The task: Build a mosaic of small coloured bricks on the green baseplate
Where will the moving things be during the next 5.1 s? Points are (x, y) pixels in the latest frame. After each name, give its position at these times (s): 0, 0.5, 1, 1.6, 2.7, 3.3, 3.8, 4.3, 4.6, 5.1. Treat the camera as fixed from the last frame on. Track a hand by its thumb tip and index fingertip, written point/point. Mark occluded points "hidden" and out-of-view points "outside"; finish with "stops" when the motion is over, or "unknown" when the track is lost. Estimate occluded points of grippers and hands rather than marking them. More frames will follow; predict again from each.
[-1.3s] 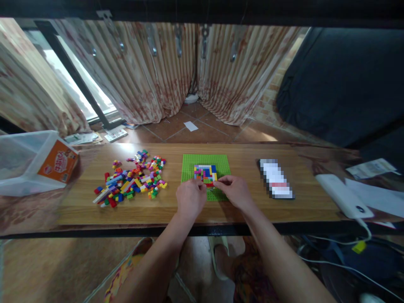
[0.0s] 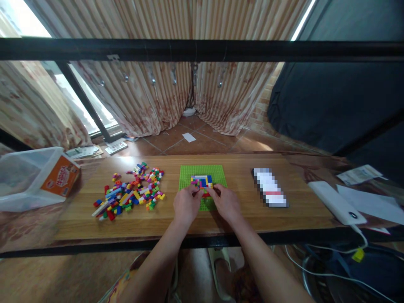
green baseplate with brick mosaic: (203, 187) (203, 187) (206, 187) (206, 190) (195, 192) stops
left hand: (201, 191)/(200, 197) (190, 190)/(187, 180) (201, 203)/(200, 190) (168, 196)/(173, 191) (181, 193)/(184, 193) (192, 193)/(196, 192) (187, 195)/(187, 186) (189, 197)/(189, 188) stops
right hand: (208, 187)/(210, 192) (211, 185)/(211, 183) (209, 184)/(212, 179) (205, 190)/(209, 180) (200, 186)/(198, 183) (196, 192)/(195, 192) stops

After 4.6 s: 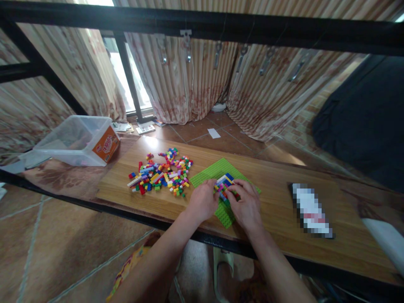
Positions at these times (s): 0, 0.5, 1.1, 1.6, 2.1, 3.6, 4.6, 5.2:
left hand: (216, 193)/(218, 184) (217, 194)/(218, 185) (215, 194)/(218, 184) (218, 192)/(217, 184) (229, 205)/(230, 200) (230, 193)/(232, 195) (229, 193)/(229, 194) (227, 193)/(229, 193)
right hand: (227, 190)/(226, 192) (227, 189)/(226, 192) (227, 189)/(226, 190) (229, 186)/(232, 182) (235, 184)/(235, 179) (244, 182)/(236, 181) (234, 194)/(235, 189) (232, 193)/(233, 189)

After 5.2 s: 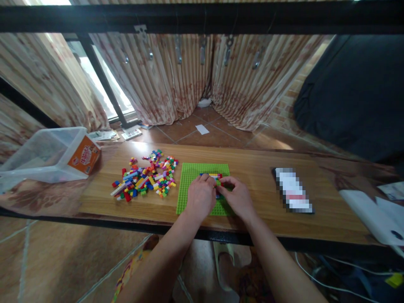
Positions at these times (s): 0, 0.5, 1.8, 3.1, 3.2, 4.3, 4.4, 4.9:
long white brick: hidden hidden hidden hidden hidden (177, 192) (170, 196) hidden
yellow brick: hidden hidden hidden hidden hidden (171, 166) (160, 161) (162, 165)
left hand: (213, 187)/(215, 187) (212, 187)/(215, 187) (216, 189)/(218, 185) (138, 185)/(142, 181) (138, 185)/(142, 181) (175, 173)/(173, 170) (167, 167)/(163, 166) (165, 166)/(162, 165)
right hand: (218, 186)/(219, 182) (216, 187)/(218, 182) (216, 183)/(215, 177) (217, 182)/(217, 177) (217, 182)/(217, 177) (183, 189)/(181, 192) (175, 195)/(172, 198) (173, 182)/(167, 175)

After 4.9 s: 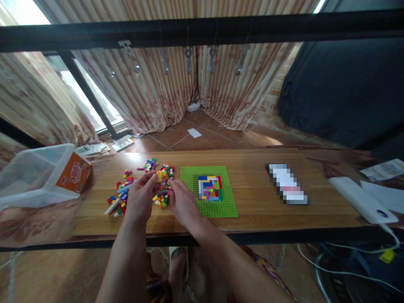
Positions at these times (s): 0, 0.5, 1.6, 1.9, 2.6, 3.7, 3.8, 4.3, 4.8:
long white brick: hidden hidden (170, 181) (170, 181) (170, 181) (170, 181) (170, 181) (171, 181) (180, 177)
yellow brick: (159, 175) (184, 184) (218, 193) (219, 194) (218, 196) (222, 192) stops
left hand: (162, 176)/(158, 174) (187, 182)/(186, 178) (209, 189)/(204, 179) (217, 191)/(205, 176) (217, 192)/(204, 175) (194, 186)/(199, 178) (183, 181)/(186, 171) (168, 184)/(169, 183) (180, 180)/(182, 179)
right hand: (172, 191)/(164, 184) (185, 192)/(183, 179) (218, 199)/(218, 189) (219, 199)/(217, 188) (216, 199)/(216, 185) (230, 183)/(229, 177) (227, 183)/(225, 179) (198, 192)/(194, 192) (199, 189)/(194, 188)

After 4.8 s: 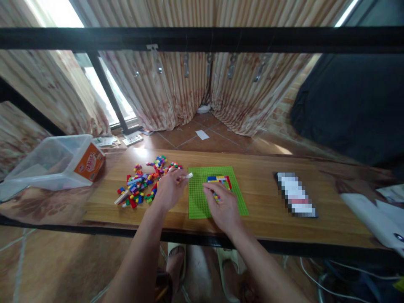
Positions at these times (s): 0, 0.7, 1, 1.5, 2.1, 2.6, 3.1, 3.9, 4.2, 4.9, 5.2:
long white brick: (188, 176) (205, 193) (191, 197) (182, 193) (182, 193) (182, 193) (182, 193) hidden hidden hidden hidden
small pink brick: hidden hidden hidden hidden hidden hidden hidden (199, 185) (204, 185) (208, 182) (208, 183)
left hand: (188, 179)/(190, 178) (208, 196)/(213, 195) (167, 187)/(173, 181) (165, 181)/(165, 180) (169, 183)/(168, 181) (169, 182)/(166, 181) (168, 180)/(164, 179) (205, 187)/(202, 185) (210, 186)/(207, 184) (211, 183)/(210, 180) (211, 183)/(210, 181)
right hand: (207, 189)/(201, 187) (211, 193)/(208, 190) (195, 198)/(195, 199) (181, 198)/(182, 200) (184, 197)/(183, 200) (185, 196)/(182, 200) (185, 196)/(182, 200) (204, 183)/(203, 185) (226, 181)/(223, 184) (235, 190)/(231, 190) (233, 189)/(230, 187)

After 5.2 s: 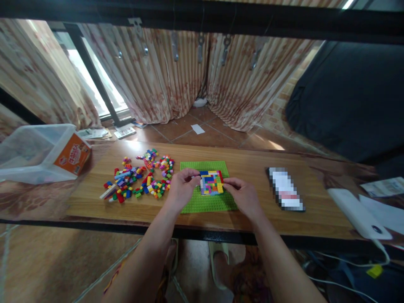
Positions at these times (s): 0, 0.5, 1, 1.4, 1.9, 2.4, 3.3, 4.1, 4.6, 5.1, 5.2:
small pink brick: (199, 178) (197, 178) (203, 183) (204, 181) (204, 181) (208, 180) (206, 178) (202, 180) (203, 180) stops
left hand: (201, 178)/(201, 176) (200, 179)/(200, 177) (205, 184)/(206, 182) (206, 182)/(207, 180) (206, 183)/(208, 179) (216, 185)/(210, 177) (214, 181)/(209, 175) (208, 181)/(205, 177) (208, 182)/(206, 177) (211, 185)/(210, 179) (213, 186)/(211, 179)
right hand: (224, 184)/(222, 182) (224, 183)/(223, 181) (224, 182)/(222, 182) (225, 181)/(222, 182) (222, 181)/(222, 183) (224, 179)/(221, 182) (234, 180)/(230, 185) (222, 185)/(224, 191) (223, 183)/(224, 193) stops

